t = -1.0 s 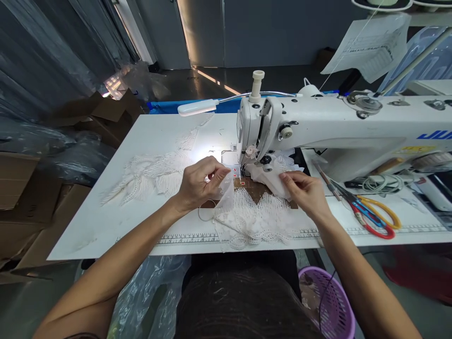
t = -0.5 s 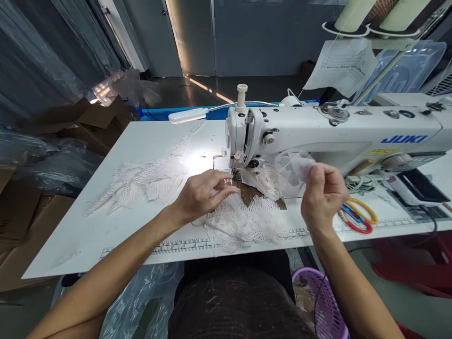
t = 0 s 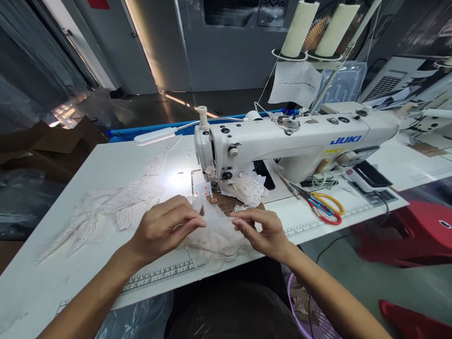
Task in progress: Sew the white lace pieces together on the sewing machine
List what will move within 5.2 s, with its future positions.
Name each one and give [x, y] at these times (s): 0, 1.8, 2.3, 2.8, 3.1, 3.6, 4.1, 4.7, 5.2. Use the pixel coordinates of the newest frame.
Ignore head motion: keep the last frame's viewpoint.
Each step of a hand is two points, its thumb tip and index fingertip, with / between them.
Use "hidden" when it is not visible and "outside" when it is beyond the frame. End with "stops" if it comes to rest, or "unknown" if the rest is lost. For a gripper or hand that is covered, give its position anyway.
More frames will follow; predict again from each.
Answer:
sheer white mesh piece: [216, 224] [191, 203] [183, 195] [183, 208] [185, 213] [177, 205] stops
sheer white mesh piece: hidden hidden hidden hidden [226, 188] [246, 190] [245, 188] [238, 185] [241, 193]
left hand: [202, 222]/[203, 226] [176, 193]/[179, 184] [174, 184]/[172, 195] [180, 192]/[173, 183] [188, 193]/[182, 184] [204, 208]/[209, 205] [238, 202]/[242, 194] [232, 213]/[233, 200] [222, 217]/[226, 210]

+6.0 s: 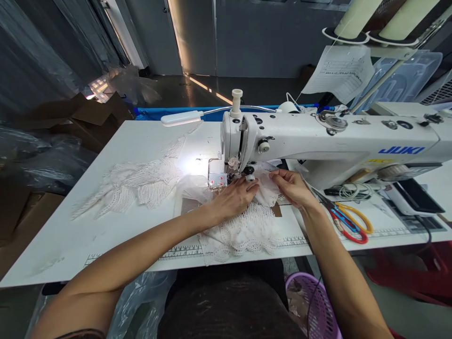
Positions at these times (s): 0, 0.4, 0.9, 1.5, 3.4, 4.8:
sheer white mesh piece: [266, 187] [267, 183] [265, 189] [265, 189] [235, 221] [205, 188]
left hand: [249, 194]/[258, 191] [254, 193]/[252, 193] [252, 192]/[253, 193] [254, 193]/[257, 190] [236, 258]/[238, 230] [198, 183]/[203, 183]
right hand: [269, 173]/[269, 180] [277, 169]/[279, 169] [271, 186]/[260, 186] [265, 181]/[267, 192] [249, 231]/[244, 219] [275, 223]/[266, 214]

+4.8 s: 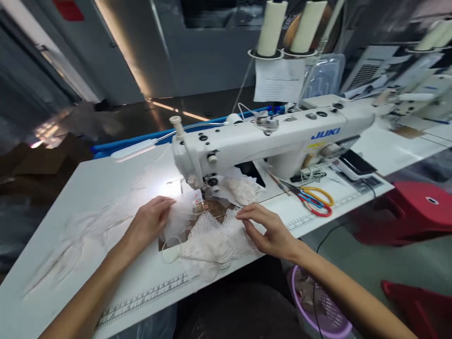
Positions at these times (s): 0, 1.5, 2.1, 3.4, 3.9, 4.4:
sheer white mesh piece: [179, 213] [115, 227] [116, 239] [106, 249] [197, 230] [239, 241]
sheer white mesh piece: [181, 211] [103, 233] [103, 247] [98, 254] [195, 230] [239, 242]
left hand: [171, 208]/[179, 206] [67, 215]/[81, 214] [91, 229]/[95, 213] [116, 232]/[119, 222] [190, 238]/[197, 232] [247, 216]/[246, 226]
right hand: [249, 225]/[237, 220] [186, 225]/[183, 227] [177, 232]/[167, 218] [246, 296]/[228, 294] unknown

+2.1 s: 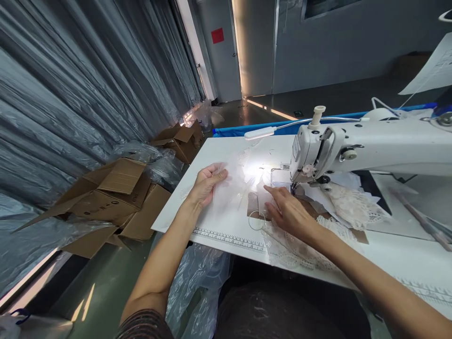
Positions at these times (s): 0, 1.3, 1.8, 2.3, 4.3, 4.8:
sheer white mesh piece: [230, 188] [238, 188] [316, 205] [360, 241] [342, 191] hidden
sheer white mesh piece: [230, 188] [233, 190] [304, 208] [349, 244] [339, 191] hidden
bundle of white lace pieces with paper: [352, 202] [352, 202] [352, 202] [352, 202] [344, 195] [377, 201]
left hand: [231, 174]/[227, 166] [244, 182]/[244, 177] [298, 212]/[306, 211] [372, 224]/[362, 235] unknown
right hand: [269, 204]/[263, 190] [372, 294]/[353, 276] unknown

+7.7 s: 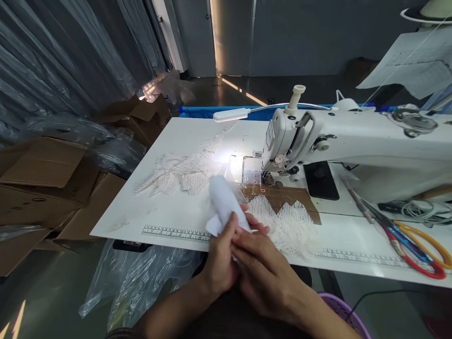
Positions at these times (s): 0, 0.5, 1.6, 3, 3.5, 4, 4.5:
bundle of white lace pieces with paper: [227, 212] [175, 217] [258, 227] [247, 227] [327, 240] [334, 171] [349, 173]
thin pale rubber band: [225, 212] [224, 213] [274, 259] [257, 263] [284, 235] hidden hidden
left hand: [236, 214]/[245, 210] [198, 211]/[199, 207] [285, 233]/[280, 193] [280, 260]/[283, 245] [297, 291]/[290, 246] [234, 190]/[229, 186] [261, 178]/[261, 177]
right hand: [248, 275]/[233, 251] [226, 223]/[225, 219] [260, 261]/[260, 245] [275, 266]/[257, 292] [306, 242]/[291, 228] [322, 171]/[326, 169] [289, 185]/[287, 185]

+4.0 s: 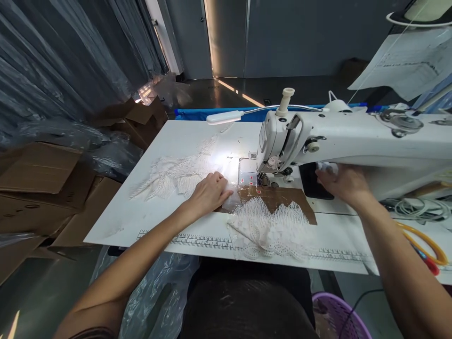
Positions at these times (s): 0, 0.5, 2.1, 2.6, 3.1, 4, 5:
bundle of white lace pieces with paper: [329, 170] [344, 172] stops
left hand: [230, 192]/[226, 188] [257, 179]/[258, 178] [249, 161]/[247, 164] [245, 164]/[244, 161] [248, 172]/[249, 172] [258, 188]/[260, 188] [255, 178]/[256, 177]
right hand: [318, 171]/[322, 169] [285, 185]/[283, 185] unknown

